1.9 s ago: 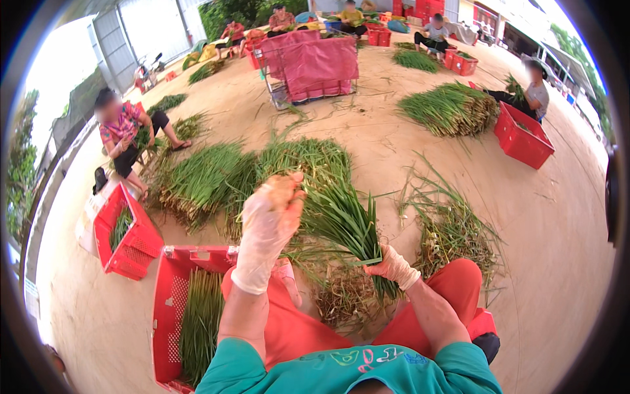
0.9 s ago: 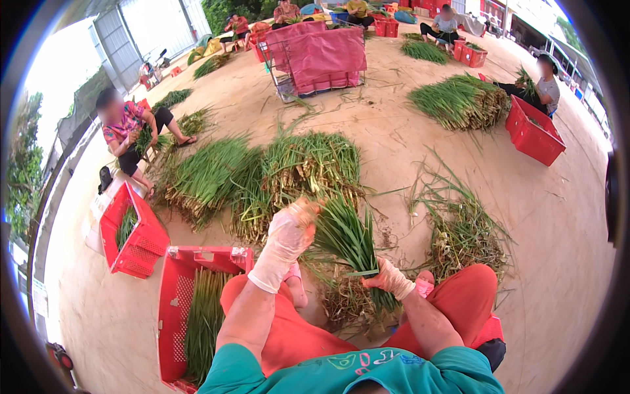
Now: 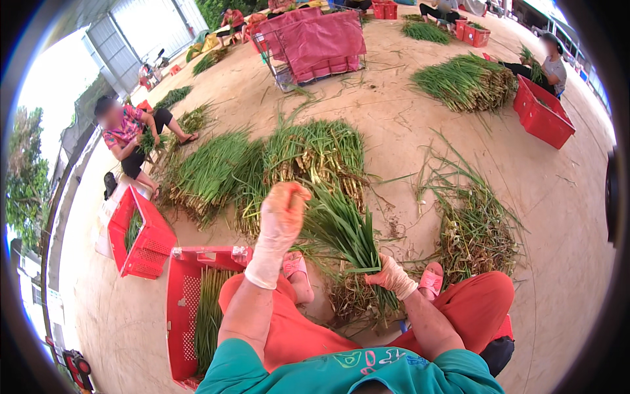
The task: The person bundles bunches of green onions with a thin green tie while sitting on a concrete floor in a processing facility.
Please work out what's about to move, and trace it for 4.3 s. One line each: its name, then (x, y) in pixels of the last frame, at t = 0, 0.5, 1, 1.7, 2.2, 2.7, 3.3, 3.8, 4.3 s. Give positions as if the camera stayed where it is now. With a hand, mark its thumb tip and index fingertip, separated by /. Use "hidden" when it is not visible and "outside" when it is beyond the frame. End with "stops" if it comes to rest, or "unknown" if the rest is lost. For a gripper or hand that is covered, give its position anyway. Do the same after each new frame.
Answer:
bunch of green onions: (357, 244) (359, 243) (360, 242) (359, 242) (358, 245) (349, 248) (347, 243) (361, 230) (356, 236)
left hand: (297, 192)/(300, 192) (304, 210)/(302, 203) (292, 196)/(295, 192) (299, 206)/(304, 188) (306, 209)/(305, 212) (299, 210)/(305, 208) (319, 230)/(315, 230) (297, 238)/(300, 217) (257, 199)/(259, 195)
right hand: (365, 277)/(363, 267) (366, 276)/(361, 259) (367, 279)/(360, 260) (367, 278)/(361, 260) (365, 278)/(362, 264) (362, 279)/(360, 263) (362, 274)/(363, 256) (365, 267)/(363, 248) (360, 274)/(356, 259)

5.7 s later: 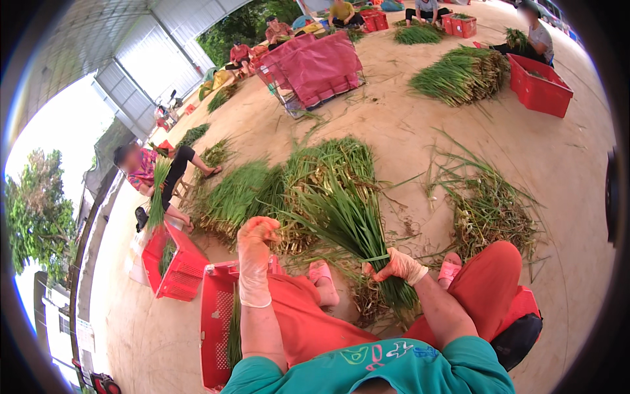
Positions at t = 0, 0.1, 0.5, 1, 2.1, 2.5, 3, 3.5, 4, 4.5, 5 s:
bunch of green onions: (366, 239) (364, 243) (365, 248) (364, 250) (365, 252) (363, 253) (363, 254) (369, 245) stops
left hand: (269, 225)/(273, 218) (263, 229)/(268, 215) (276, 213)/(281, 214) (311, 224)/(315, 222) (299, 221)/(304, 223) (310, 234)/(310, 234) (314, 228)/(312, 233) (304, 259)/(313, 250) (313, 237)/(309, 235) (298, 242)/(302, 242) (281, 233)/(287, 223)

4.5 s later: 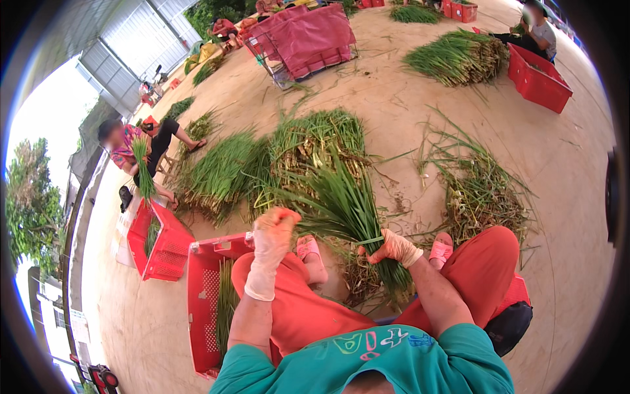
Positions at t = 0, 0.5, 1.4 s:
left hand: (290, 216)/(293, 216) (271, 206)/(278, 195) (265, 195)/(272, 197)

